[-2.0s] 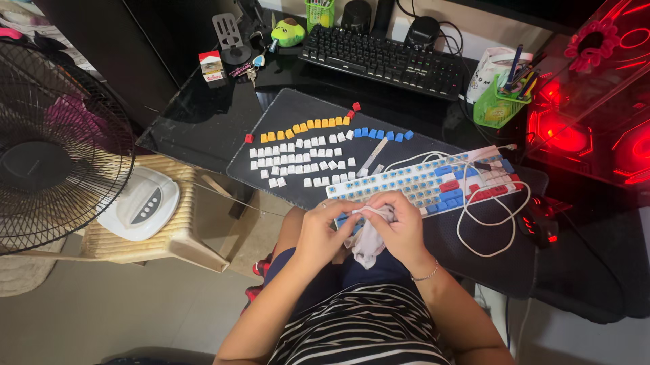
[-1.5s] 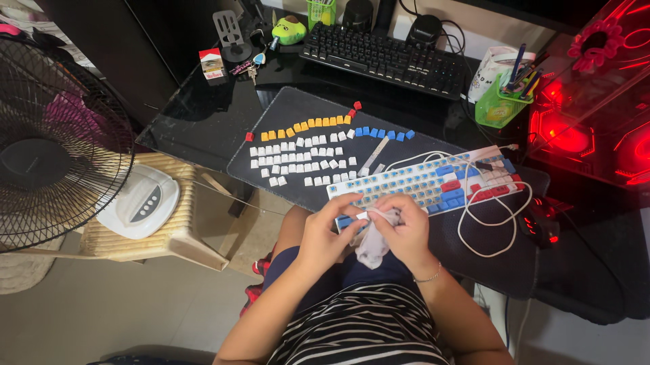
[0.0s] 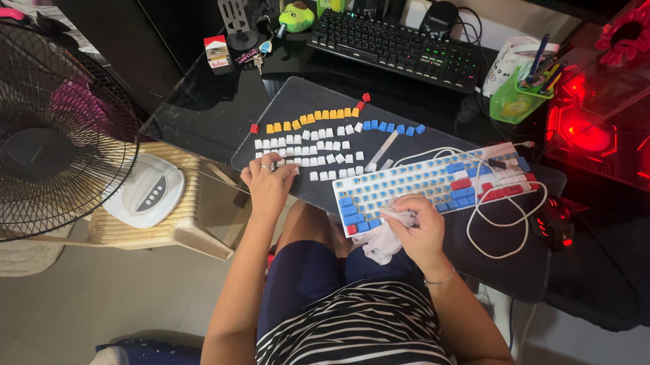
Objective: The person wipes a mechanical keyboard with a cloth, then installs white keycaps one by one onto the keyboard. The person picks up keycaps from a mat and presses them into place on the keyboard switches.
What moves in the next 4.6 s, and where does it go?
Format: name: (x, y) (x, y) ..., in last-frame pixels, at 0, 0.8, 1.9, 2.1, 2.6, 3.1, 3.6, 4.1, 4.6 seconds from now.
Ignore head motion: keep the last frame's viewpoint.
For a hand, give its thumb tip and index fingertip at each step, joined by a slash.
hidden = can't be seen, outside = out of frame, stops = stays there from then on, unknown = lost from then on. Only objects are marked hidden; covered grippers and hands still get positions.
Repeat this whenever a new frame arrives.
pale pink cloth: (384, 237) (378, 239) (381, 238) (379, 241) (376, 242) (379, 244) (382, 249) stops
white keycap: (314, 175) (347, 198) (369, 217) (368, 209) (365, 206) (369, 214) (370, 212) (373, 222) (368, 223)
left hand: (294, 172)/(294, 166) (344, 210)/(342, 197) (367, 224)/(370, 200) (367, 217)/(368, 202) (363, 212)/(363, 203) (367, 218)/(370, 207) (364, 215)/(372, 204) (374, 229)/(364, 195) (366, 228)/(351, 193)
right hand: (384, 216)/(400, 207) (375, 215)/(381, 206) (381, 217)/(405, 199) (380, 220)/(402, 203) (381, 220)/(409, 205) (377, 222)/(401, 206) (385, 227)/(412, 213) (379, 229)/(390, 219) (379, 227)/(392, 218)

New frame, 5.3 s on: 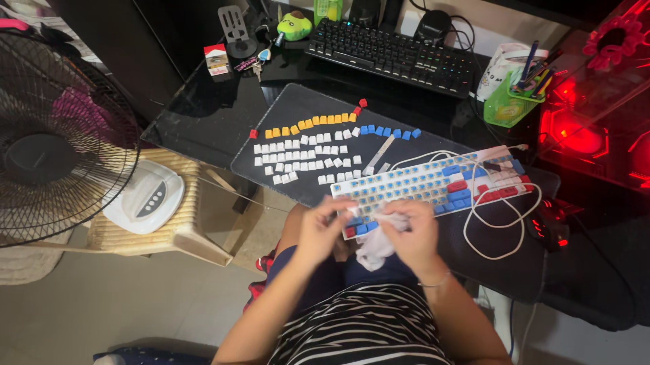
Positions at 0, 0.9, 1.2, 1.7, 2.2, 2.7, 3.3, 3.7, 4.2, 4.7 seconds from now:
pale pink cloth: (377, 243) (390, 241) (391, 242) (377, 236) (383, 240) (380, 247) (378, 252) (374, 248) (381, 240) (381, 238)
white keycap: (353, 211) hidden hidden (305, 175) stops
white keycap: (322, 179) (322, 179) (322, 179) (368, 210) (372, 216) (372, 216) (371, 215) (372, 216) (340, 201) hidden
left hand: (348, 213)/(352, 203) (308, 178)/(306, 168) (324, 184)/(321, 173) (369, 221)/(371, 203) (371, 224)/(368, 204) (371, 226)/(373, 212) (369, 221)/(362, 195) (368, 222)/(372, 215) (336, 208)/(337, 199) (312, 179)/(311, 172)
right hand: (384, 223)/(391, 212) (397, 219)/(418, 200) (397, 218)/(420, 201) (371, 220)/(391, 199) (381, 217)/(401, 197) (376, 227)/(393, 208) (374, 231)/(391, 220) (369, 227)/(386, 215) (385, 216)/(400, 205) (379, 216)/(390, 203)

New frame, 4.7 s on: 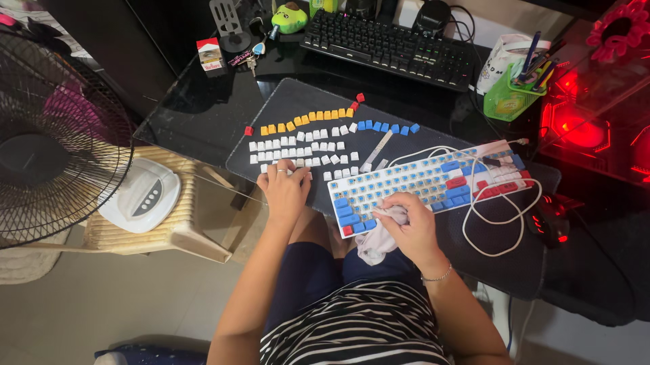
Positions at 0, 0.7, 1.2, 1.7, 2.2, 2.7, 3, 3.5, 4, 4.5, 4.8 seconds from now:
white keycap: (327, 175) (331, 177) (372, 211) (376, 212) (380, 213) (369, 204) (368, 208) (349, 196) (331, 185) (315, 175) (315, 175)
left hand: (308, 177)/(307, 170) (333, 184)/(331, 173) (375, 222)/(373, 206) (372, 226)/(367, 199) (380, 223)/(377, 199) (362, 207)/(367, 203) (362, 213)/(367, 204) (321, 177)/(319, 172) (332, 184)/(334, 171) (379, 216)/(380, 208) (338, 174)/(339, 164)
right hand: (377, 215)/(388, 202) (381, 213)/(389, 200) (377, 215)/(387, 200) (389, 209)/(402, 197) (390, 213)/(406, 202) (374, 221)/(397, 215) (376, 217)/(401, 209) (382, 214)/(394, 204) (391, 209)/(387, 197) (385, 223)/(379, 202) (398, 209)/(393, 190)

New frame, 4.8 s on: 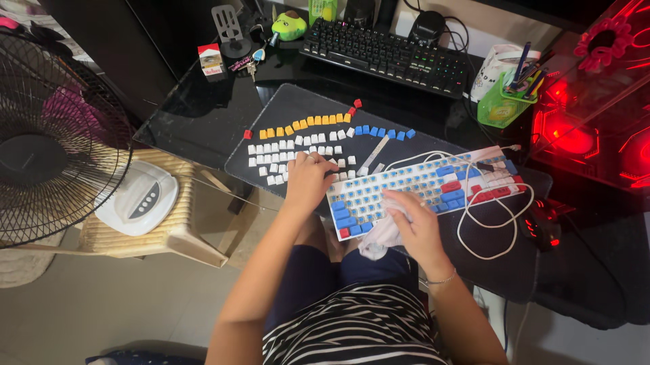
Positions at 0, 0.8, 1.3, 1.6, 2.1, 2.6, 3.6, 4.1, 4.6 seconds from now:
pale pink cloth: (381, 235) (375, 235) (373, 240) (375, 240) (372, 243) (372, 245) (379, 235) stops
white keycap: (335, 176) (360, 197) (368, 215) (367, 214) (366, 213) (371, 216) hidden hidden (321, 178)
white keycap: (343, 175) (343, 175) (343, 175) (343, 175) (343, 175) (343, 175) (343, 175) (359, 184) (375, 194)
left hand: (334, 178)/(335, 169) (359, 208)/(358, 192) (370, 223)/(367, 205) (367, 230)/(375, 205) (362, 218)/(363, 207) (367, 221)/(367, 213) (320, 172)/(318, 167) (342, 180)/(342, 169) (372, 204)/(373, 190)
right hand: (393, 212)/(388, 193) (374, 210)/(380, 197) (377, 212)/(378, 204) (371, 223)/(376, 214) (372, 227)/(379, 214) (369, 226)/(383, 218) (386, 213)/(386, 200) (391, 213)/(390, 200) (386, 209)/(388, 197)

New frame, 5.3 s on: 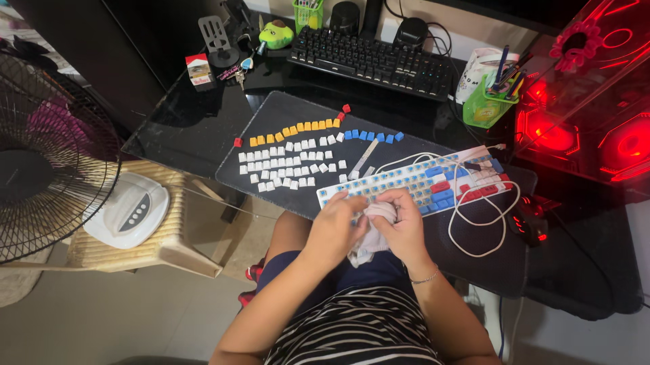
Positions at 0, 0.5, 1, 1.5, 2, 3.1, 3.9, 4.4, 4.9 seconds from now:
white keycap: (364, 202) (365, 211) (360, 211) (311, 181) (318, 179) stops
white keycap: (342, 177) (342, 177) (342, 177) (342, 177) (342, 177) hidden hidden (366, 210) hidden
left hand: (365, 220)/(362, 200) (364, 217)/(363, 198) (362, 217)/(363, 207) (324, 179)/(324, 173) (308, 175)/(312, 168) (368, 204)/(370, 191) (367, 224)/(376, 204) (366, 215)/(366, 206) (328, 176)/(326, 167)
right hand: (372, 217)/(381, 200) (375, 219)/(384, 201) (368, 222)/(371, 207) (384, 215)/(384, 203) (385, 212)/(385, 200) (373, 206)/(380, 189) (374, 216)/(374, 207) (366, 219)/(374, 206) (381, 216)/(383, 207)

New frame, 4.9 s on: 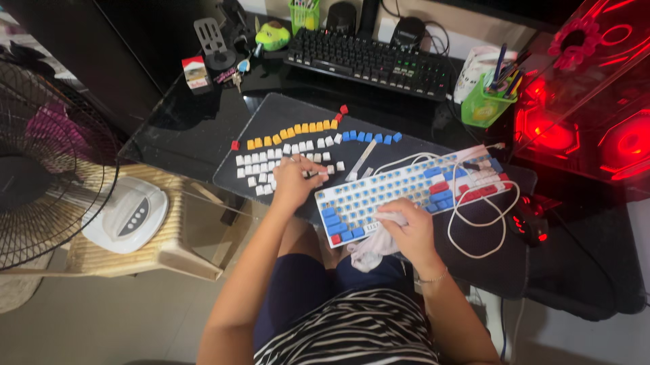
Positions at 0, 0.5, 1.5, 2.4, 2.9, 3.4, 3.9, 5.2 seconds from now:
pale pink cloth: (374, 244) (376, 242) (375, 243) (382, 239) (377, 237) (377, 239) (374, 241) (431, 247)
white keycap: (351, 176) (351, 176) (351, 176) (368, 187) (370, 199) (373, 214) (370, 209) (339, 222)
left hand: (325, 178)/(324, 169) (327, 176)/(324, 172) (312, 183)/(311, 173) (370, 195)/(369, 179) (374, 216)/(376, 198) (371, 224)/(372, 200) (366, 215)/(371, 204) (342, 228)/(341, 218)
right hand: (380, 219)/(381, 210) (379, 220)/(382, 210) (381, 221)/(384, 211) (386, 206)/(390, 190) (375, 214)/(381, 197) (379, 214)/(382, 203) (371, 222)/(379, 206) (422, 195)/(415, 182)

